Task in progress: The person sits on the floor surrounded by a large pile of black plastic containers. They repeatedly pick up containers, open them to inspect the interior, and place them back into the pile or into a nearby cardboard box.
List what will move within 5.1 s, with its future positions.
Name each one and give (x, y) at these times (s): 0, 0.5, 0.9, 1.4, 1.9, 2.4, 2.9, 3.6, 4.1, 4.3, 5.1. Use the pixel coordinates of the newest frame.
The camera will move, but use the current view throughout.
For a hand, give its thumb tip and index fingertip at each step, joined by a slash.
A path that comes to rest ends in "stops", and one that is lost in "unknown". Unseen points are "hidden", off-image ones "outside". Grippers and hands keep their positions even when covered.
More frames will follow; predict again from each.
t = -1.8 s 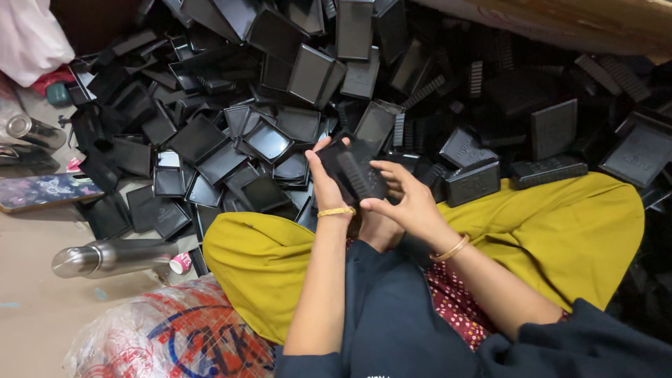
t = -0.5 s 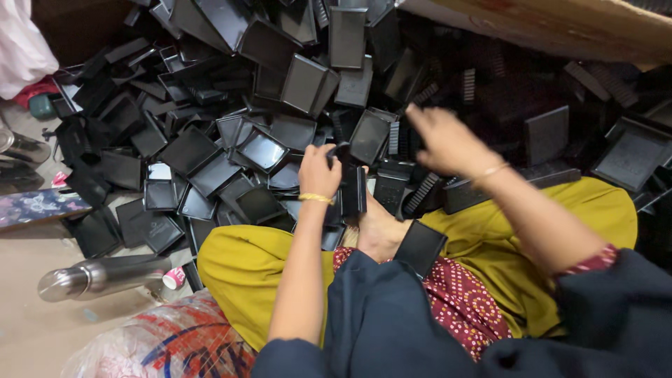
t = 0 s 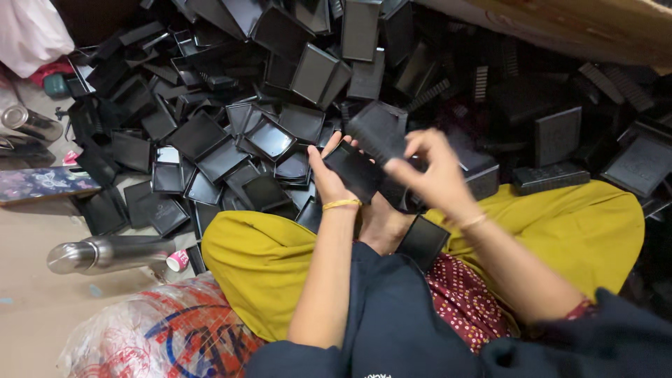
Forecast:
black plastic box tray: (354, 171) (340, 180) (344, 183) (363, 145) hidden hidden hidden hidden hidden hidden hidden
black ribbed box lid: (380, 134) (356, 170) (351, 177) (368, 135) hidden hidden hidden hidden hidden hidden hidden
black plastic box tray: (269, 138) (269, 138) (269, 138) (269, 138) (286, 151) (403, 157) (372, 160) (371, 164) (380, 179) (371, 175) hidden
black ribbed box lid: (479, 178) (479, 178) (479, 178) (479, 178) (458, 192) (461, 136) (385, 160) (390, 153) (388, 167) (376, 168) hidden
left hand: (309, 146)/(339, 129) (301, 147)/(335, 131) (307, 147)/(343, 140) (320, 136)/(318, 137) (317, 165)/(317, 151) (376, 165)/(381, 141) (359, 137)/(352, 124) (355, 128)/(365, 118) (359, 134)/(368, 141) (345, 129)/(337, 155) (314, 162)/(297, 148)
right hand: (390, 167)/(409, 150) (370, 201)/(367, 165) (370, 202)/(362, 179) (390, 154)/(411, 161) (454, 209)/(447, 161) (473, 129)/(487, 105) (379, 178)/(380, 147) (383, 172)/(395, 134) (396, 174)/(376, 167) (384, 187)/(382, 167) (423, 194)/(423, 158)

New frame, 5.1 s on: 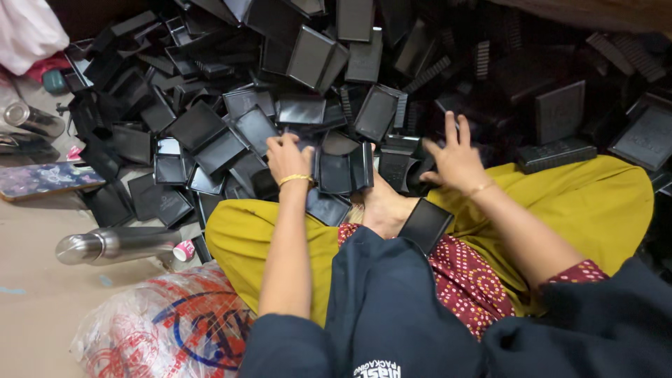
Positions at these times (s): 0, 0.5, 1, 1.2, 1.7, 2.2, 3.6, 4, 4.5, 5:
black plastic box tray: (299, 147) (328, 164) (348, 189) (349, 185) (351, 176) (341, 175) (424, 75) hidden hidden hidden
black ribbed box lid: (395, 168) (395, 168) (394, 174) (391, 173) (367, 162) hidden hidden hidden hidden hidden
black plastic box tray: (360, 168) (360, 168) (360, 168) (360, 168) (360, 168) (360, 168) (360, 168) (367, 162) (337, 164) (321, 158)
left hand: (312, 150)/(293, 136) (325, 170)/(312, 137) (314, 157)/(344, 148) (314, 156)/(344, 146) (320, 143)/(352, 132) (301, 146)/(332, 133) (343, 129)/(344, 123) (377, 173)/(360, 146) (324, 155)/(318, 133) (272, 148)/(297, 121)
right hand: (425, 179)/(424, 141) (438, 169)/(439, 164) (401, 179)/(388, 160) (399, 176)/(381, 160) (387, 160)/(386, 146) (411, 103)/(403, 80) (422, 99)/(426, 108) (419, 157)/(428, 124) (432, 154)/(432, 129) (431, 157)/(440, 119)

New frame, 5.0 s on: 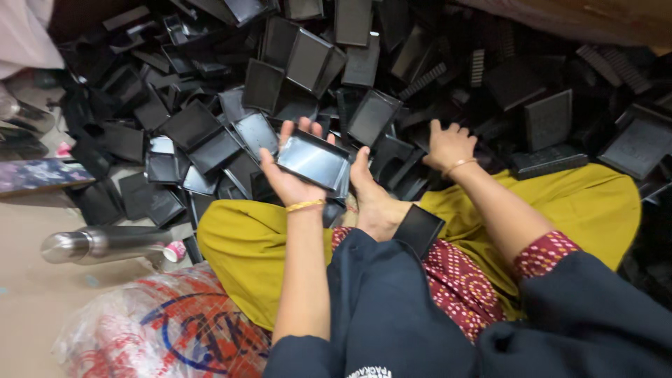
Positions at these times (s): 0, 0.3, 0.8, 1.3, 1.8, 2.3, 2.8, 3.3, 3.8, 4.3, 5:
black plastic box tray: (313, 162) (337, 162) (351, 166) (363, 180) (507, 24) hidden hidden hidden hidden hidden hidden
black ribbed box lid: (433, 136) (433, 132) (367, 155) (366, 168) (510, 21) hidden hidden hidden hidden hidden hidden
black plastic box tray: hidden hidden hidden hidden (362, 194) (337, 163) (348, 160) (347, 163) (337, 175) hidden hidden
black ribbed box lid: hidden hidden hidden hidden (397, 157) (396, 153) (374, 150) (357, 156) (340, 165) hidden hidden
black ribbed box lid: (373, 117) (373, 117) (373, 117) (373, 117) (373, 117) (373, 117) (373, 117) (373, 117) (373, 117) (367, 117) (355, 144)
left hand: (262, 150)/(289, 124) (289, 138)/(323, 120) (322, 132)/(351, 118) (336, 130)/(360, 140) (363, 149)/(349, 129) (329, 165)/(331, 134) (356, 147)/(349, 123) (312, 139)/(337, 126) (285, 136)/(314, 152) (328, 160)/(321, 146) (302, 139)/(318, 132)
right hand: (426, 162)/(435, 124) (425, 166)/(444, 110) (360, 187)/(367, 134) (374, 178)/(358, 163) (547, 20)/(549, 33) (399, 148)/(398, 137) (368, 170)/(377, 132) (361, 188)/(365, 150) (358, 191)/(369, 171) (371, 115)/(366, 97) (359, 158)/(361, 121)

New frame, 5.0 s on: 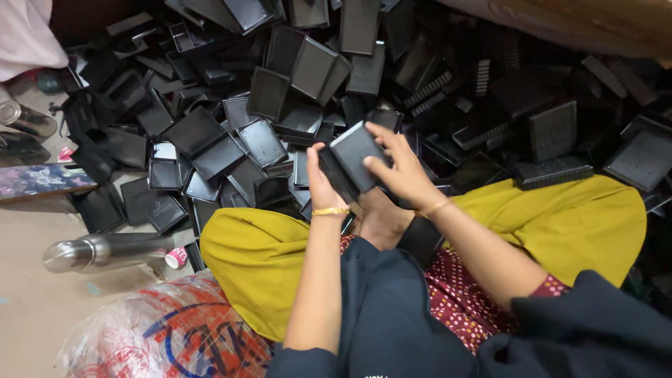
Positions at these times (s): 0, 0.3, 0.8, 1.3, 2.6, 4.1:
black plastic box tray: (336, 175) (350, 171) (353, 177) (349, 184) hidden hidden
black ribbed box lid: (360, 155) (362, 161) (361, 170) (352, 176) hidden hidden
black plastic box tray: hidden hidden hidden hidden (341, 169) (358, 201)
black ribbed box lid: hidden hidden hidden hidden (372, 142) (362, 193)
left hand: (307, 149)/(323, 142) (319, 150)/(350, 135) (318, 149)/(341, 132) (312, 143)/(318, 160) (309, 148)/(329, 132) (318, 150)/(342, 172)
right hand: (365, 170)/(367, 132) (356, 193)/(379, 139) (360, 191)/(362, 156) (363, 188)/(371, 171) (402, 159)/(396, 136) (376, 197)/(358, 202)

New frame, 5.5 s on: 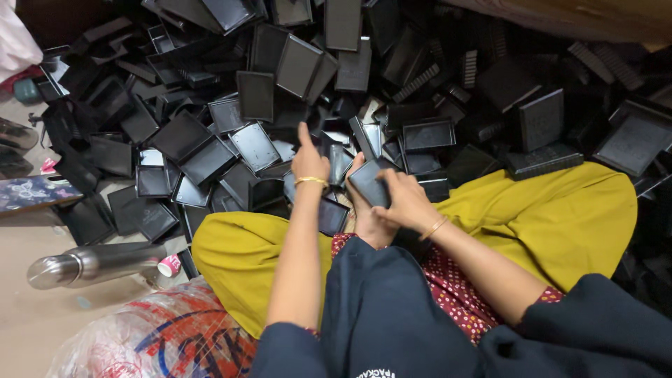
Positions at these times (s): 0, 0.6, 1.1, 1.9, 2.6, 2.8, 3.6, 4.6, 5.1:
black plastic box tray: (315, 131) (327, 168) (347, 174) hidden hidden hidden hidden hidden hidden
black ribbed box lid: (371, 184) (349, 173) (354, 170) hidden hidden hidden hidden hidden hidden
black plastic box tray: hidden hidden hidden (330, 214) (334, 168) (327, 170) (351, 173) hidden hidden
black ribbed box lid: (364, 136) (364, 136) (364, 136) (364, 136) (364, 136) (364, 132) (369, 167) hidden hidden
black plastic box tray: hidden hidden hidden hidden hidden hidden hidden (319, 143) (298, 174)
black ribbed box lid: hidden hidden hidden hidden hidden hidden hidden (395, 131) (417, 122)
left hand: (321, 159)/(299, 122) (298, 150)/(321, 137) (316, 144)/(346, 135) (328, 191)/(331, 189) (300, 153)/(318, 134) (283, 151)/(314, 132) (325, 149)/(350, 138) (353, 149)/(350, 146) (284, 172)/(280, 140)
right hand: (375, 211)/(380, 175) (355, 202)/(354, 160) (369, 188)/(358, 165) (414, 131)/(409, 106) (403, 162)/(410, 140) (357, 144)/(370, 143) (363, 188)/(377, 150) (411, 101)/(397, 78) (394, 162)/(394, 141)

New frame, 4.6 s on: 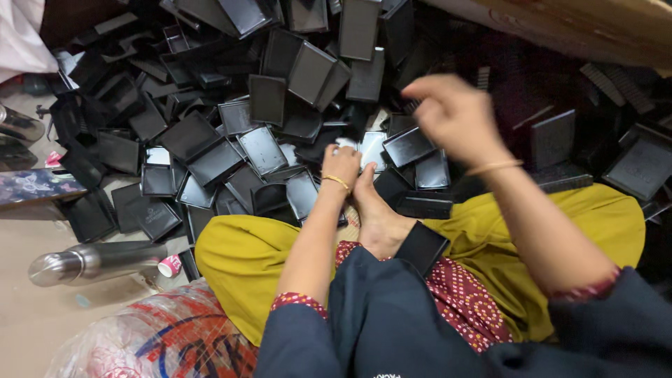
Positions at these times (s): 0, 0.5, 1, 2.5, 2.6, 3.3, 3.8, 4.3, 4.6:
black plastic box tray: (328, 150) (308, 183) (357, 184) hidden hidden hidden hidden hidden hidden
black ribbed box lid: (410, 145) (429, 135) (379, 180) hidden hidden hidden hidden hidden hidden
black plastic box tray: hidden hidden hidden (369, 156) (370, 156) (336, 200) (343, 200) (347, 198) (357, 210)
black ribbed box lid: hidden hidden hidden (417, 131) (412, 141) (345, 194) (350, 195) (354, 193) (361, 204)
left hand: (362, 158)/(359, 154) (294, 179)/(291, 147) (335, 161)/(357, 154) (391, 181)/(378, 171) (389, 177)/(383, 173) (311, 169)/(330, 163) (316, 168)/(338, 159) (324, 170)/(349, 163) (335, 169)/(343, 179)
right hand: (427, 115)/(415, 92) (403, 173)/(404, 152) (382, 208)/(378, 163) (413, 172)/(380, 134) (417, 175)/(388, 139) (348, 214)/(353, 181) (353, 214)/(358, 182) (356, 213)/(360, 182) (364, 208)/(355, 205)

